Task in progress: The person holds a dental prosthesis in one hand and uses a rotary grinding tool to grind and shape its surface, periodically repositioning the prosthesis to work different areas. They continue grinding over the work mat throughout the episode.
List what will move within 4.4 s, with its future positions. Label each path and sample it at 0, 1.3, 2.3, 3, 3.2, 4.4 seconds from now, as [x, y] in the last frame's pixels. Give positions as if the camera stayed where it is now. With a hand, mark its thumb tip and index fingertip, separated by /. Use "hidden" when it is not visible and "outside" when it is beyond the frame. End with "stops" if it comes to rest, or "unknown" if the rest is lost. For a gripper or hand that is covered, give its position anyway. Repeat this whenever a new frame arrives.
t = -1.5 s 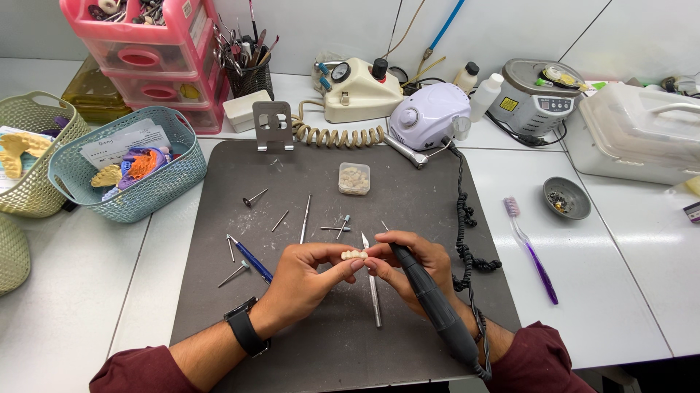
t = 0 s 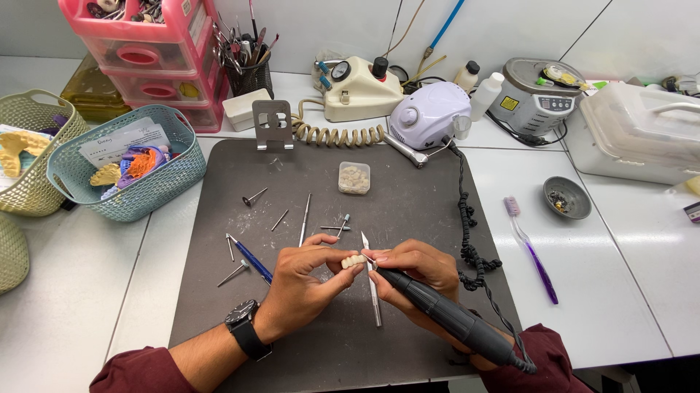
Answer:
black rotary grinding handpiece: [446, 313] [440, 299] [462, 294] [451, 309] stops
right hand: [374, 276]/[379, 261] [379, 263]/[382, 236] [382, 267]/[386, 252] [374, 277]/[375, 259] stops

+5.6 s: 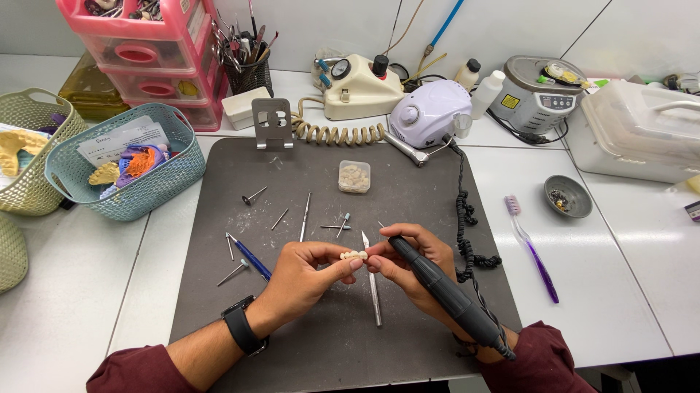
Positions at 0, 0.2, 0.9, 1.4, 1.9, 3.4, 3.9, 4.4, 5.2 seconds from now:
black rotary grinding handpiece: [448, 294] [448, 294] [449, 309] [443, 323] [440, 320] [442, 319] [442, 318] [444, 319] [453, 319]
right hand: [379, 259]/[382, 231] [380, 258]/[382, 233] [377, 273]/[383, 253] [371, 275]/[376, 261] [369, 276]/[372, 260] [370, 279]/[372, 262] [370, 279]/[373, 262] [371, 283]/[374, 262] [379, 281]/[383, 263]

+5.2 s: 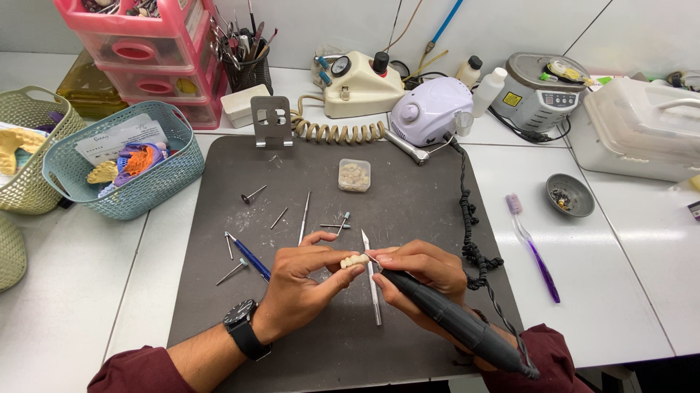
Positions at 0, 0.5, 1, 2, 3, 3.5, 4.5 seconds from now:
black rotary grinding handpiece: [453, 319] [452, 316] [446, 317] [446, 318] [449, 304] stops
right hand: [379, 280]/[383, 262] [378, 276]/[383, 257] [375, 276]/[380, 257] [378, 279]/[389, 259] [387, 263]/[399, 231] [386, 264]/[400, 233] [382, 264]/[393, 233]

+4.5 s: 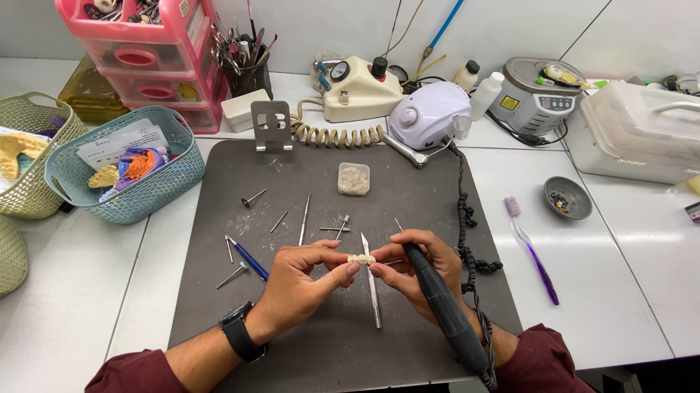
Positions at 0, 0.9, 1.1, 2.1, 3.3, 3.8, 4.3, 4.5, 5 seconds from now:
left hand: [353, 268]/[358, 266] [352, 270]/[356, 266] [353, 270]/[357, 268] [353, 270]/[356, 268] [355, 272]/[360, 266] [357, 277]/[361, 259] [361, 281]/[367, 270] [360, 278]/[369, 267] [356, 270]/[362, 259]

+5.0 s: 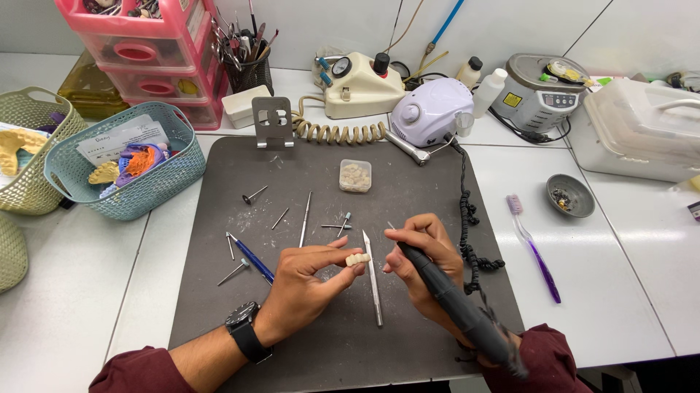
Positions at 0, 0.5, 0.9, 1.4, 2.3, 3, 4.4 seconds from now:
ivory dental bridge prosthesis: [358, 259] [346, 252] [339, 228] [349, 251] stops
black rotary grinding handpiece: [457, 302] [433, 314] [462, 266] [419, 321] [406, 327] [407, 326] [414, 327]
left hand: [357, 268]/[363, 256] [351, 254]/[359, 247] [337, 234]/[348, 233] [350, 257]/[357, 250] stops
right hand: [390, 256]/[390, 234] [358, 276]/[364, 253] [396, 221]/[401, 212] [358, 272]/[366, 258] [349, 276]/[361, 263] [351, 275]/[361, 263] [354, 276]/[366, 259]

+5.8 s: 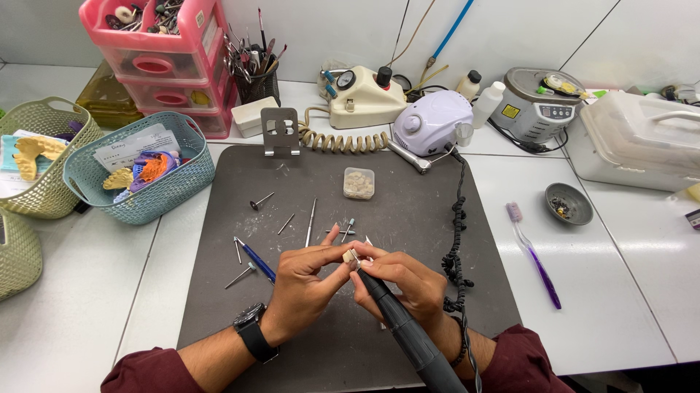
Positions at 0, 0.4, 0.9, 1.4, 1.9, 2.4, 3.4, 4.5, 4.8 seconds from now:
black rotary grinding handpiece: [407, 331] [407, 330] [406, 330] [406, 330] [406, 331] [406, 329] [441, 310] [447, 283] [445, 284]
right hand: [351, 276]/[362, 264] [351, 278]/[361, 263] [353, 277]/[362, 264] [351, 278]/[360, 265] [352, 278]/[361, 265] [354, 276]/[364, 262] [372, 263]/[378, 247] [369, 268]/[368, 254] [366, 269]/[366, 252]

